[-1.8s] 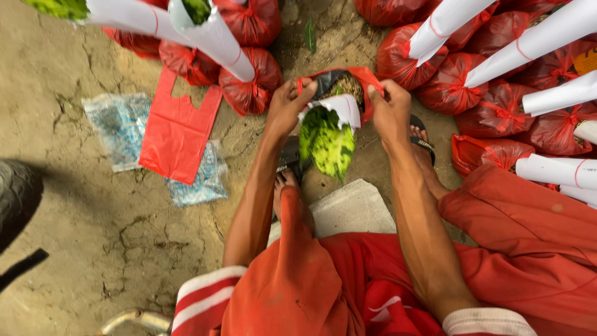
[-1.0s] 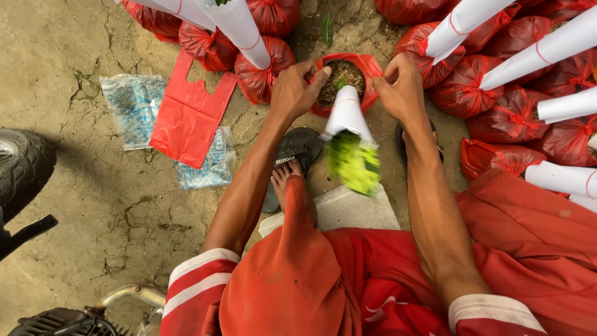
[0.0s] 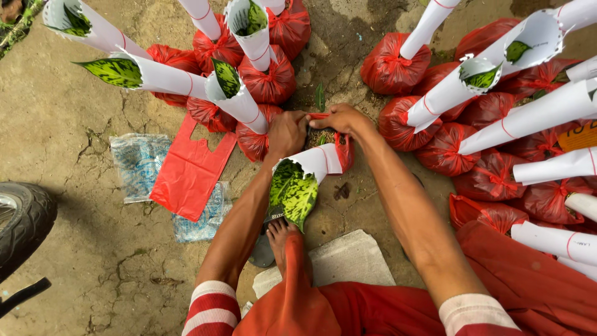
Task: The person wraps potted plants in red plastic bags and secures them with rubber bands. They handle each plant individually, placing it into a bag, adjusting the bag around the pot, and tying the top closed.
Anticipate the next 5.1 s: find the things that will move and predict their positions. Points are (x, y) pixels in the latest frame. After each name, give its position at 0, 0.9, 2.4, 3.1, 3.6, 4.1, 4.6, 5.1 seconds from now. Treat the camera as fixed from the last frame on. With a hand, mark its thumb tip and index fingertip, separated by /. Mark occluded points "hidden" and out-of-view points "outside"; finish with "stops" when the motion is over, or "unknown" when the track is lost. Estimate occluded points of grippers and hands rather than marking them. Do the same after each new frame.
red plastic bag: (340, 145) (347, 146) (342, 150) (352, 135) (334, 158) (333, 141) (334, 140) (339, 141)
potted plant in white paper sleeve: (310, 166) (321, 143) (319, 127) (318, 146) (338, 128) (325, 191) (322, 188) (312, 195)
left hand: (308, 117)/(306, 118) (305, 131)/(297, 118) (311, 140)/(294, 143) (310, 127)/(310, 110) (333, 132)/(327, 122) (335, 152)/(322, 134) (325, 141)/(323, 123) (332, 153)/(326, 125)
right hand: (312, 126)/(330, 122) (344, 130)/(357, 133) (354, 137)/(366, 136) (358, 138)/(364, 144) (347, 131)/(347, 127) (341, 142)/(336, 136) (337, 149)/(333, 147) (331, 151)/(328, 148)

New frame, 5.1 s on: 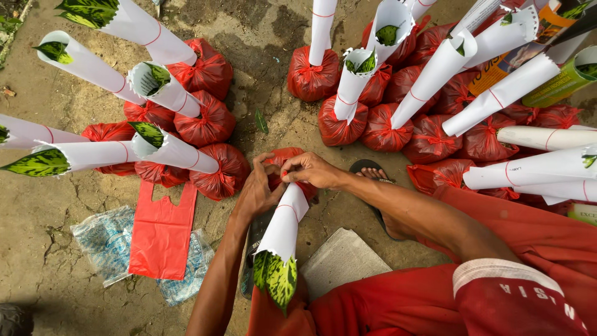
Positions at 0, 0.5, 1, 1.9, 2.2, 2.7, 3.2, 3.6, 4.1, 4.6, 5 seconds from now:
potted plant in white paper sleeve: (283, 229) (303, 227) (288, 217) (279, 212) (280, 203) (269, 205) (287, 195) (285, 194) (274, 206) (278, 208) (282, 199)
left hand: (287, 181)/(271, 158) (286, 177)/(266, 165) (287, 183)/(286, 174) (278, 175)/(273, 178) (273, 174)/(269, 180) (267, 171)/(267, 171) (278, 174)/(272, 168) (281, 170)/(278, 168) (280, 173)/(277, 171) (273, 171)/(275, 169) (281, 163)/(275, 160)
right hand: (285, 179)/(282, 178) (285, 169)/(292, 169) (289, 169)/(290, 175) (293, 170)/(290, 167) (297, 165)/(294, 166) (304, 150)/(305, 149) (299, 169)/(302, 158) (290, 164)/(292, 163) (284, 154)/(289, 155) (284, 153)/(288, 154) (292, 162)/(294, 165)

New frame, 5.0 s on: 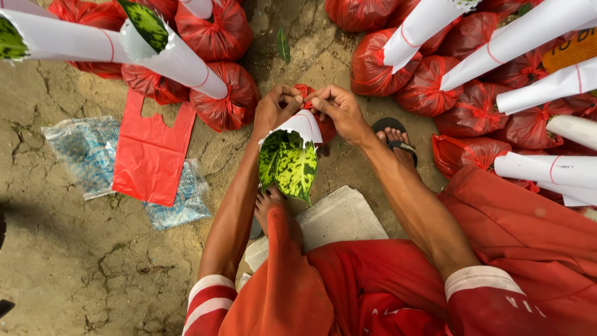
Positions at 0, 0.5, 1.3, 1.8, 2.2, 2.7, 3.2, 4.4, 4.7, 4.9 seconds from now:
red plastic bag: (308, 110) (310, 113) (307, 132) (306, 131) (306, 125) (308, 124) (308, 127) (305, 110) (306, 115) (295, 103)
potted plant in white paper sleeve: (295, 140) (279, 136) (282, 149) (276, 149) (277, 153) (275, 135) (282, 149) (283, 137) (290, 140) (280, 126)
left hand: (301, 99)/(294, 94) (295, 104)/(281, 93) (293, 117)/(279, 95) (297, 118)/(276, 103) (297, 125)/(285, 116) (293, 141)/(291, 128) (295, 139)/(292, 122) (296, 145)/(287, 121) (296, 145)/(281, 119) (302, 146)/(287, 117)
right hand: (315, 101)/(316, 105) (305, 110)/(305, 103) (297, 109)/(305, 111) (291, 112)/(300, 111) (295, 117)/(296, 120) (297, 105)/(297, 107) (304, 114)/(301, 114) (312, 103)/(314, 102) (325, 129)/(323, 95) (304, 144)/(311, 79)

